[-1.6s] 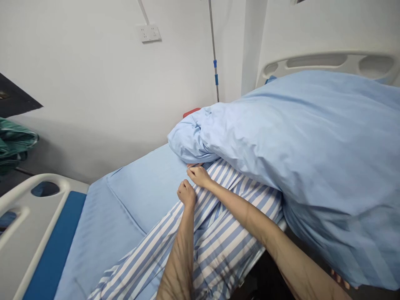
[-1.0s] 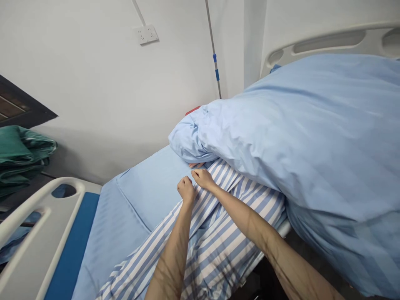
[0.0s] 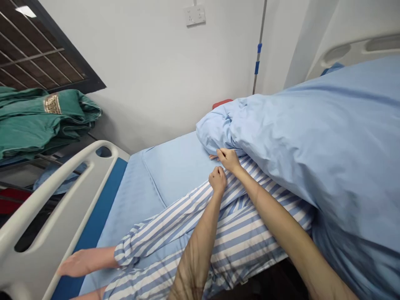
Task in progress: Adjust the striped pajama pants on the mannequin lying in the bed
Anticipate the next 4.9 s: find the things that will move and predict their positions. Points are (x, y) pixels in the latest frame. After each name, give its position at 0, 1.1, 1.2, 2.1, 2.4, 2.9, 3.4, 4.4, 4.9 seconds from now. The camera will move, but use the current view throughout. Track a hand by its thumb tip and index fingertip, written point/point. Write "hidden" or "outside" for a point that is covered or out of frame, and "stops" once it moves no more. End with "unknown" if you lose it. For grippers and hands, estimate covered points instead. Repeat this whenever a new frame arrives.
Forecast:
blue and white striped pajama pants: (212, 227) (204, 245) (199, 254) (189, 250) (191, 250) (197, 249) (197, 241) (199, 243) (200, 244)
left hand: (218, 168)/(223, 173) (145, 264)/(149, 270) (146, 266)/(150, 271) (139, 270)/(148, 264) (145, 266)/(150, 264) (110, 272)/(124, 269) (141, 262)/(144, 261) (139, 255)/(147, 260) (148, 259)/(155, 265)
right hand: (218, 151)/(217, 159) (219, 208)/(221, 215) (219, 227)/(222, 236) (106, 280)/(113, 287) (136, 268)/(138, 276) (130, 264)/(133, 278) (135, 262)/(138, 267) (149, 254)/(147, 270) (151, 252)/(149, 266)

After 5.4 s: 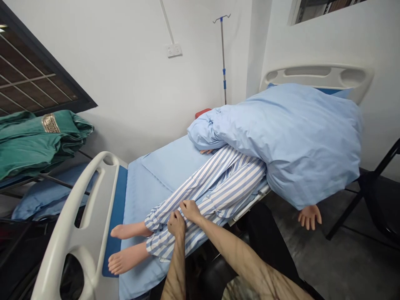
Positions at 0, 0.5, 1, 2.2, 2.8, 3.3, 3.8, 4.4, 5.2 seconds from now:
left hand: (175, 211)/(180, 215) (175, 203)/(180, 208) (181, 206)/(185, 210) unknown
right hand: (181, 203)/(182, 211) (182, 201)/(182, 209) (183, 200)/(185, 209) (193, 193)/(195, 201) (195, 193)/(197, 200) (195, 195)/(195, 202) (201, 189)/(202, 199) (204, 185)/(206, 194) (206, 182)/(209, 192)

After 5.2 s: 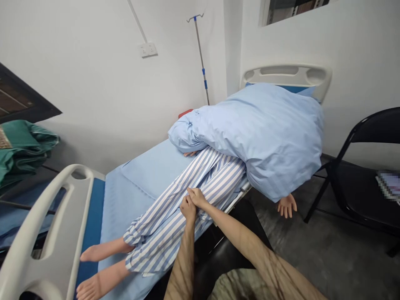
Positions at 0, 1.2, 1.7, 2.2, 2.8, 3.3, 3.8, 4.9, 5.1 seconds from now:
left hand: (188, 195)/(193, 201) (187, 201)/(189, 203) (182, 202)/(183, 206) (182, 203)/(184, 207) (190, 183)/(194, 188) (194, 189)/(197, 193) (196, 189)/(198, 194) (201, 184)/(205, 189) (203, 186)/(206, 192)
right hand: (188, 187)/(192, 196) (190, 190)/(192, 197) (188, 181)/(193, 190) (189, 188)/(193, 196) (194, 180)/(197, 189) (194, 183)/(197, 192) (198, 183)/(200, 188) (201, 178)/(204, 187) (202, 173)/(207, 181)

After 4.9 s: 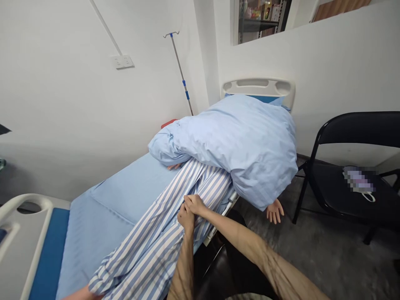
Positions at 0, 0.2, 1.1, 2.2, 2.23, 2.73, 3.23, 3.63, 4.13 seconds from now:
blue and white striped pajama pants: (168, 231) (168, 230) (170, 226) (170, 232) (170, 233) (168, 231) (167, 234) (179, 220) (188, 203)
left hand: (186, 203)/(191, 208) (188, 205)/(192, 212) (187, 197)/(188, 204) (194, 213)/(195, 221) (195, 213)/(196, 222) (191, 196)/(193, 202) (192, 201)/(194, 208) (194, 200)/(195, 208) (198, 190)/(198, 196)
right hand: (185, 196)/(189, 206) (186, 191)/(191, 200) (188, 200)/(191, 208) (189, 197)/(193, 205) (189, 197)/(193, 205) (192, 199)/(197, 207) (193, 184)/(200, 192) (196, 190)/(200, 197) (198, 191)/(203, 198)

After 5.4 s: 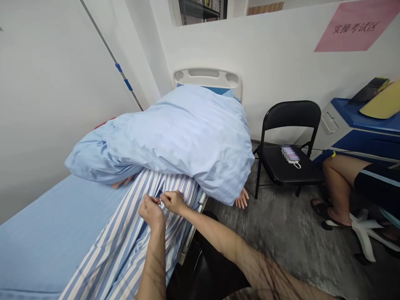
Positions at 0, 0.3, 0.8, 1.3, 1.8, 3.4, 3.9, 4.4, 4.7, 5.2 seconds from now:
blue and white striped pajama pants: (141, 238) (139, 235) (119, 293) (131, 267) (126, 286) (121, 289) (124, 282) (125, 281) (130, 275) (127, 280)
right hand: (161, 196)/(167, 204) (163, 197)/(170, 204) (159, 187)/(168, 191) (172, 184)/(177, 187) (170, 190)/(173, 193) outside outside unknown

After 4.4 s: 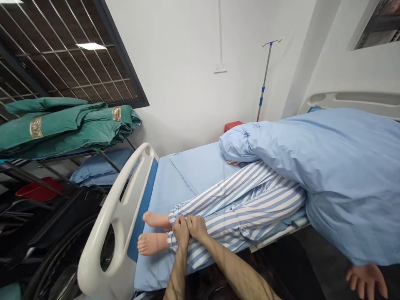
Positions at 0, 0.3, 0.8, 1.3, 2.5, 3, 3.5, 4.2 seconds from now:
left hand: (181, 216)/(185, 223) (183, 220)/(189, 227) (190, 223)/(193, 223) (191, 222)/(193, 226) (196, 222)/(197, 222) (195, 218)/(198, 224) (198, 209)/(202, 217) (201, 212)/(205, 216)

